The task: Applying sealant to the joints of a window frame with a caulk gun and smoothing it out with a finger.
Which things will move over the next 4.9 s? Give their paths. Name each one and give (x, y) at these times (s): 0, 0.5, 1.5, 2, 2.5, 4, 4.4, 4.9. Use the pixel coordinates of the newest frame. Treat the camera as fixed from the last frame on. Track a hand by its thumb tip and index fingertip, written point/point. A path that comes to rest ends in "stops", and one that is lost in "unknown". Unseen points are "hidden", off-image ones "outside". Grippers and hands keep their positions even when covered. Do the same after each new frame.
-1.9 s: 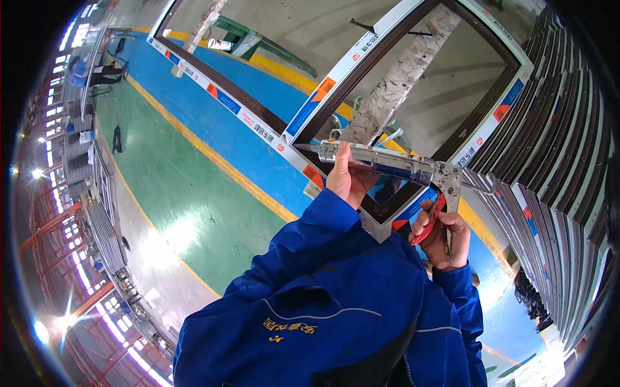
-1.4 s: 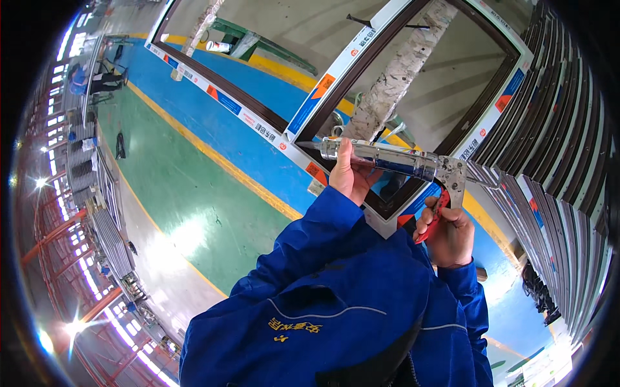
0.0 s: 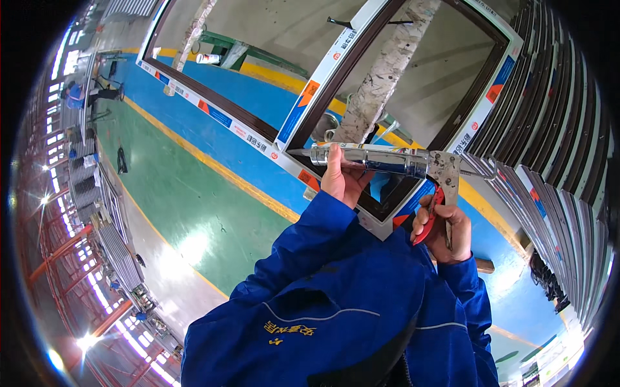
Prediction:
metal caulk gun with red trigger: (402, 162) (402, 162) (402, 159) (401, 161) (402, 158) (384, 145) (393, 146) (494, 115)
left hand: (333, 145)/(356, 152) (335, 144)/(355, 153) (334, 143)/(356, 149) (335, 143)/(357, 149) (332, 139)/(356, 142) (320, 135)/(350, 132) (329, 138)/(359, 138) (317, 118)/(328, 116)
right hand: (441, 206)/(424, 200) (441, 205)/(425, 200) (436, 206)/(423, 200) (435, 210)/(422, 204) (436, 215)/(423, 205) (426, 214)/(412, 202) (436, 220)/(419, 196) (506, 225)/(502, 179)

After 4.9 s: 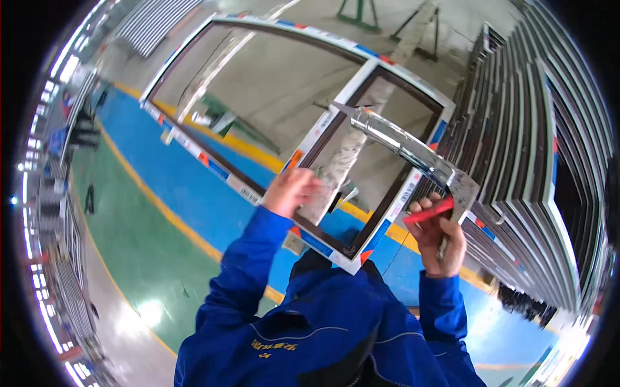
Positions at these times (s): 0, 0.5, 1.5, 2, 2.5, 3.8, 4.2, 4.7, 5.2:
metal caulk gun with red trigger: (421, 157) (412, 137) (408, 122) (407, 120) (408, 120) (409, 118) (412, 119) (413, 120) (418, 88)
left hand: (305, 174)/(312, 174) (334, 130)/(316, 124) (325, 129)/(311, 125) (325, 129)/(311, 124) (324, 129)/(310, 125) (324, 131)/(311, 125) (324, 130)/(311, 125) (324, 131)/(311, 126) (330, 133)/(316, 126)
right hand: (444, 221)/(434, 196) (400, 171)/(404, 157) (392, 142)/(393, 133) (393, 142)/(393, 134) (392, 140)/(391, 133) (395, 140)/(393, 135) (397, 141)/(395, 135) (399, 143)/(396, 137) (411, 121)/(409, 117)

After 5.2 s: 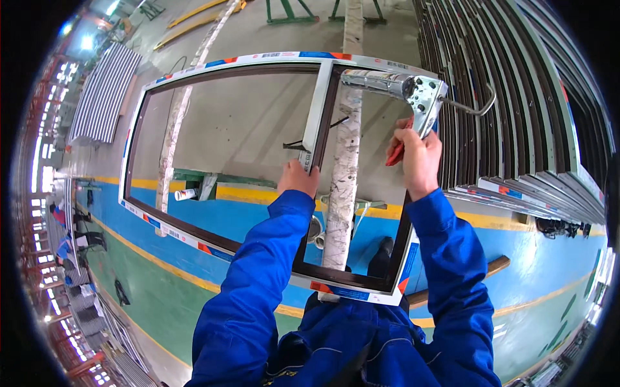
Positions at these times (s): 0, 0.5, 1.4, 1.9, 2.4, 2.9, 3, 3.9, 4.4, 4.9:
metal caulk gun with red trigger: (395, 85) (378, 60) (290, 219) (256, 307) (287, 253) (304, 240) (306, 238) (313, 231) stops
left hand: (316, 169)/(297, 166) (318, 168)/(301, 165) (317, 269)/(325, 244) (221, 340)/(241, 310) (238, 277)/(259, 262) (260, 251)/(278, 248) (262, 249)/(279, 247) (276, 232)/(279, 239) stops
right hand: (403, 133)/(399, 127) (400, 102)/(398, 99) (308, 286)/(312, 259) (311, 296)/(304, 273) (319, 276)/(326, 251) (329, 270)/(343, 244) (330, 270)/(344, 243) (334, 264)/(350, 238) stops

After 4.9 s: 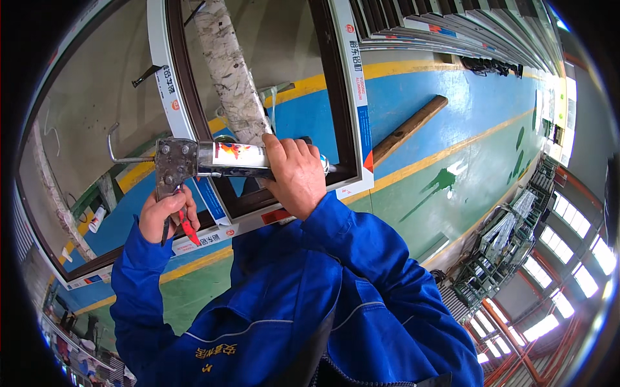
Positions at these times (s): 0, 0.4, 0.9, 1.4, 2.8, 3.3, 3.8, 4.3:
metal caulk gun with red trigger: (219, 159) (223, 156) (222, 160) (228, 169) (219, 60) (235, 16) (237, 14) (228, 14)
left hand: (178, 193)/(187, 199) (181, 192)/(190, 197) (182, 200)/(189, 204) (187, 219)/(193, 217) (258, 117)/(244, 92) (261, 55)/(254, 39) (260, 50)/(256, 36) (249, 45)/(250, 37)
right hand: (269, 179)/(270, 138) (272, 178)/(273, 136) (271, 179)/(272, 138) (276, 183)/(282, 142) (259, 16)/(226, 1) outside outside outside

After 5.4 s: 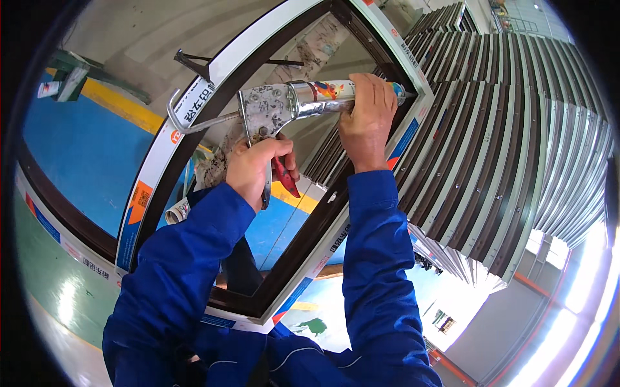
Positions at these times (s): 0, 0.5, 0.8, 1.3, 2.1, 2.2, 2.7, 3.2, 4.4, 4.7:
metal caulk gun with red trigger: (300, 101) (297, 101) (294, 100) (296, 96) (345, 87) (361, 89) (443, 145) hidden (182, 263) (186, 257)
left hand: (284, 144)/(289, 148) (281, 145)/(286, 149) (277, 144)/(283, 149) (282, 143)/(286, 147) (318, 107)/(335, 145) (357, 110)/(355, 152) (413, 299)/(419, 261) unknown
right hand: (352, 104)/(355, 77) (351, 105)/(354, 76) (350, 104)/(352, 78) (352, 104)/(357, 77) (368, 96)/(398, 80) (376, 95)/(412, 85) (403, 145)/(460, 135) (342, 298)/(350, 293) (271, 329)/(276, 324) (260, 325)/(266, 320)

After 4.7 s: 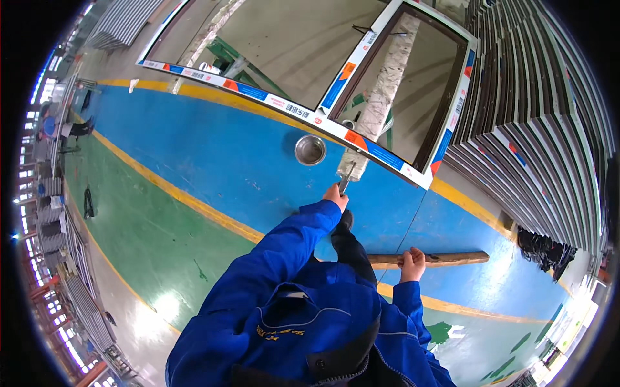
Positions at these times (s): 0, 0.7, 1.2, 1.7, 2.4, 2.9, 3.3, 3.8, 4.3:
metal caulk gun with red trigger: (345, 181) (357, 167) (357, 167) (357, 167) (357, 167) (357, 167) (357, 167) (357, 167) hidden
stainless steel bowl: (310, 150) (310, 150) (310, 150) (310, 150) (310, 150) (320, 150) (297, 150) (215, 169) (173, 172)
left hand: (346, 194)/(340, 186) (259, 222)/(258, 214) (252, 231)/(249, 227) (251, 228)/(248, 224) (252, 235)/(248, 229) unknown
right hand: (407, 251)/(412, 248) (294, 216)/(305, 205) (304, 166)/(308, 158) (311, 156)/(311, 153) (306, 164)/(317, 163) (320, 160)/(337, 159) (301, 158)/(318, 150) (229, 170)/(243, 149) (179, 162)/(169, 144)

